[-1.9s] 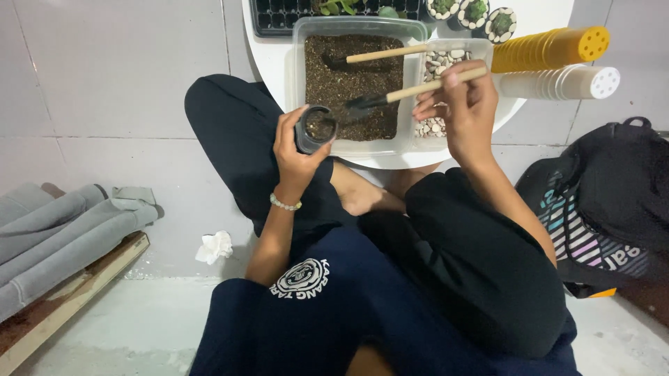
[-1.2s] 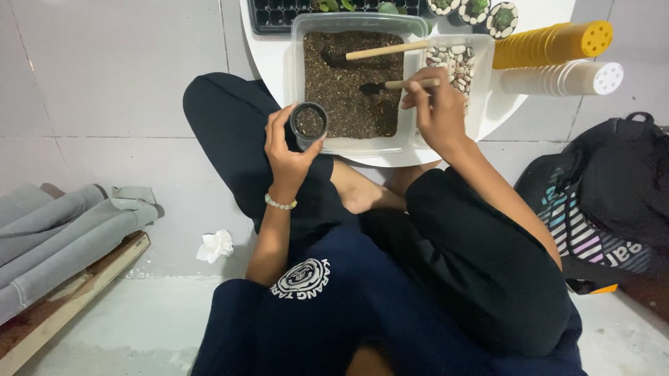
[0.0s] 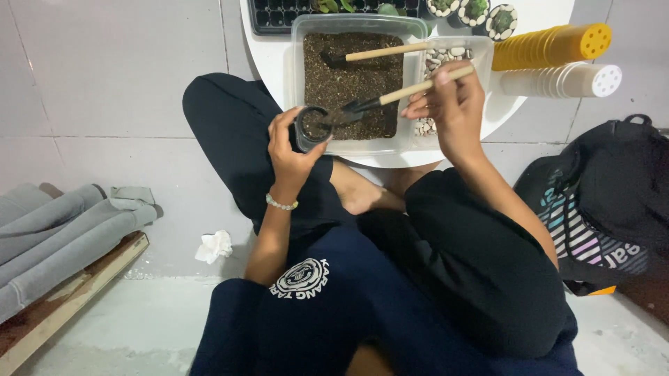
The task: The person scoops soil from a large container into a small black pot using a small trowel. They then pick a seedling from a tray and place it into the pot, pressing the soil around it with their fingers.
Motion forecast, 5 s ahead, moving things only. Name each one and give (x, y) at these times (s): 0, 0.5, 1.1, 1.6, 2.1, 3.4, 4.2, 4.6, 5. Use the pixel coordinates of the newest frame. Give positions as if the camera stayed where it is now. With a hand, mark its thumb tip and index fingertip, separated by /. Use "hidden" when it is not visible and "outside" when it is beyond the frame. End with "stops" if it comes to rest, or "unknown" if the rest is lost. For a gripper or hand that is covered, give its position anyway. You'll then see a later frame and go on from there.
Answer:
small black pot: (313, 126) (323, 122) (314, 117) (322, 133) (315, 128) (334, 131) (327, 128) (316, 125) (312, 124)
small wooden-handled trowel: (401, 94) (431, 102) (391, 110) (386, 102) (392, 101) (397, 118) (411, 109) (396, 108) (396, 115)
left hand: (329, 137)/(302, 110) (336, 133)/(311, 103) (329, 132)/(302, 100) (336, 147)/(312, 115) (328, 143)/(304, 113) (349, 145)/(323, 111) (344, 140)/(316, 108) (334, 133)/(301, 106) (330, 132)/(296, 106)
right hand: (439, 77)/(437, 71) (472, 110)/(469, 96) (401, 90)/(406, 83) (399, 91)/(400, 86) (413, 88)/(409, 84) (434, 108)/(433, 104) (433, 110)/(429, 106) (410, 99)/(411, 96) (413, 100)/(409, 103)

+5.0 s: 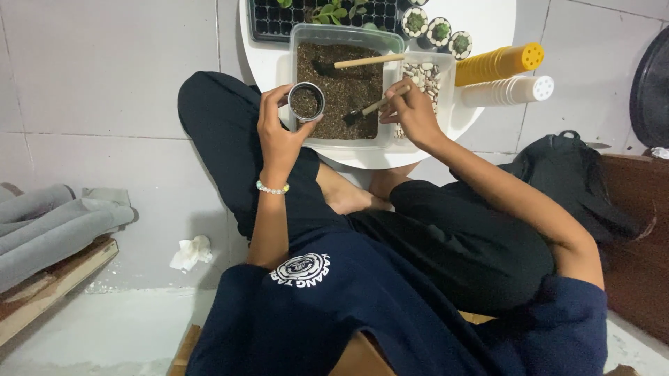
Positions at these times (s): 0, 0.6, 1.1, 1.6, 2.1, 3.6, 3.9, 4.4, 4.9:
small wooden-handled trowel: (376, 106) (378, 101) (395, 78) (368, 108) (389, 93) (396, 85) (381, 92) stops
left hand: (321, 112)/(292, 83) (320, 115)/(292, 83) (330, 119)/(301, 89) (328, 118)/(301, 90) (318, 114)/(289, 88) (314, 116)/(285, 93) (321, 122)/(296, 96) (323, 123)/(297, 96) (324, 127)/(301, 96)
right hand: (391, 91)/(387, 95) (404, 85)/(400, 86) (427, 63)/(426, 63) (380, 118)/(383, 109) (412, 101)/(410, 95) (432, 75)/(425, 74) (409, 81)/(411, 76) (406, 87)/(409, 82) (407, 76)/(405, 75)

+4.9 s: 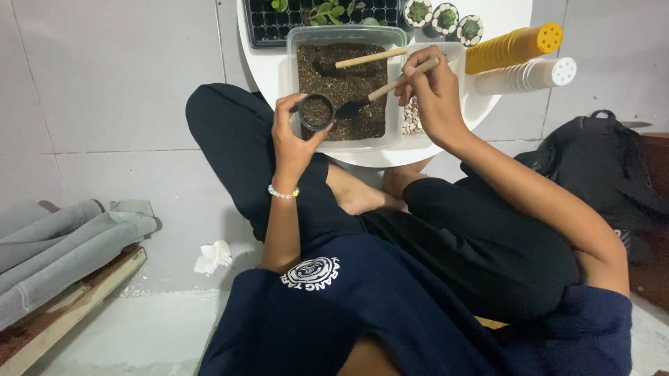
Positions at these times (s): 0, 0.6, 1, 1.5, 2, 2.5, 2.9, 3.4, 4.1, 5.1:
small black pot: (316, 113) (306, 108) (301, 108) (304, 107) (316, 112) (301, 106) (306, 107) (303, 107) (320, 111) (305, 110)
small wooden-handled trowel: (388, 88) (371, 108) (376, 107) (396, 74) (376, 96) (384, 88) (375, 101) (388, 93) (386, 89) (375, 109)
left hand: (329, 126)/(304, 96) (322, 117)/(292, 93) (318, 115)/(288, 91) (318, 121)/(292, 92) (330, 125)/(307, 95) (317, 120)/(288, 92) (321, 117)/(293, 90) (319, 119)/(291, 91) (331, 129)/(306, 95) (321, 119)/(290, 93)
right hand: (410, 69)/(408, 68) (386, 96)/(382, 95) (399, 89)/(395, 91) (432, 59)/(427, 58) (397, 94)/(399, 87) (407, 80)/(403, 77) (394, 92)/(388, 91) (419, 83)/(409, 78) (413, 86)/(414, 79) (391, 99)/(383, 101)

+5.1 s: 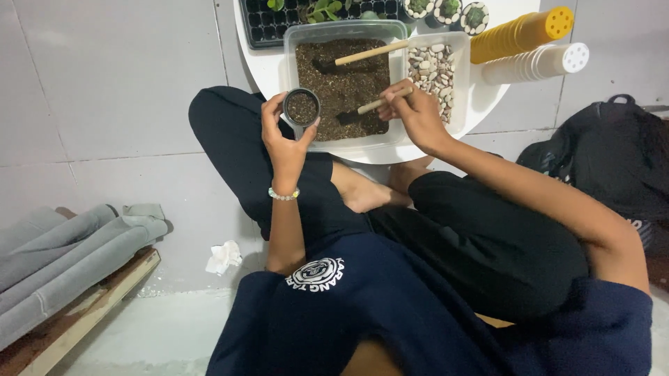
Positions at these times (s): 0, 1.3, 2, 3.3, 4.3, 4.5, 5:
small wooden-handled trowel: (373, 104) (377, 91) (369, 103) (397, 72) (403, 67) (373, 96) (376, 109)
right hand: (389, 94)/(381, 96) (403, 92)/(399, 87) (383, 99)/(378, 96) (432, 60)/(423, 58) (435, 54)/(426, 54) (391, 92)/(386, 91) (396, 95)/(387, 98)

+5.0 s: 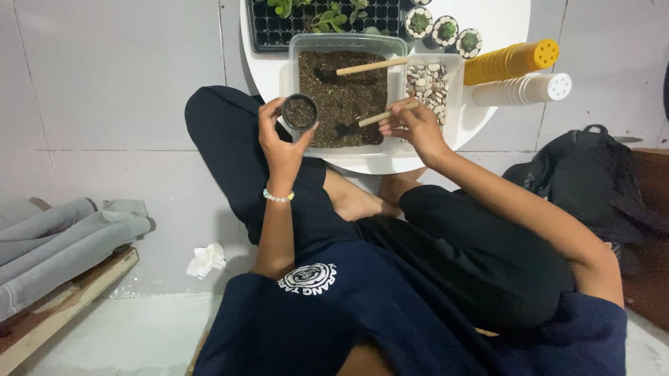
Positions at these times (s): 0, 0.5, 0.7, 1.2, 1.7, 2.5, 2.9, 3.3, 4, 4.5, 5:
small black pot: (299, 113) (299, 113) (307, 115) (316, 118) (299, 114) (306, 114) (310, 116) (313, 116) (300, 112) (296, 113) (311, 115)
small wooden-handled trowel: (376, 118) (395, 92) (395, 92) (376, 112) (381, 103) (382, 108) (399, 90) (384, 112) (369, 114) (377, 107) (380, 99)
left hand: (315, 120)/(283, 99) (316, 121)/(284, 100) (323, 125)/(293, 100) (331, 126)/(302, 102) (317, 122)/(284, 100) (319, 124)/(291, 99) (324, 129)/(296, 101) (327, 125)/(297, 98) (316, 120)/(285, 96) (312, 120)/(282, 97) (324, 126)/(296, 98)
right hand: (397, 106)/(388, 108) (432, 80)/(419, 81) (431, 83)/(423, 81) (407, 104)/(397, 104) (399, 101)/(391, 98) (415, 97)/(403, 97) (434, 83)/(426, 80) (407, 109)/(398, 107) (383, 115)/(371, 110) (408, 96)/(392, 96) (410, 96)/(396, 93)

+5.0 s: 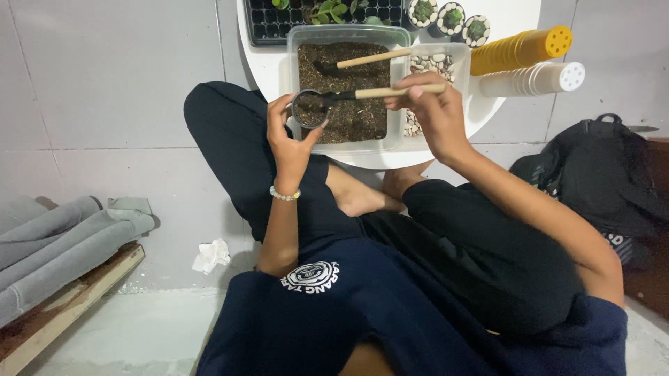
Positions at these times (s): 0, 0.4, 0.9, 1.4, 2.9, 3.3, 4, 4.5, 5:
small black pot: (309, 110) (310, 109) (301, 106) (299, 108) (311, 112) (296, 108) (299, 109) (309, 113) (313, 115)
small wooden-handled trowel: (380, 93) (377, 97) (403, 74) (372, 116) (382, 98) (383, 96) (380, 105) (399, 88) (380, 106)
left hand: (323, 120)/(294, 92) (326, 119)/(295, 92) (316, 115)/(285, 90) (316, 116)/(282, 94) (327, 120)/(294, 96) (314, 114)/(279, 94) (317, 116)/(282, 95) (322, 126)/(293, 97) (326, 123)/(298, 97)
right hand: (411, 89)/(397, 86) (411, 89)/(395, 89) (432, 69)/(419, 69) (391, 108)/(378, 107) (418, 90)/(402, 93) (405, 92)/(395, 92) (412, 94)/(397, 93) (434, 81)/(423, 78) (416, 97)/(403, 98)

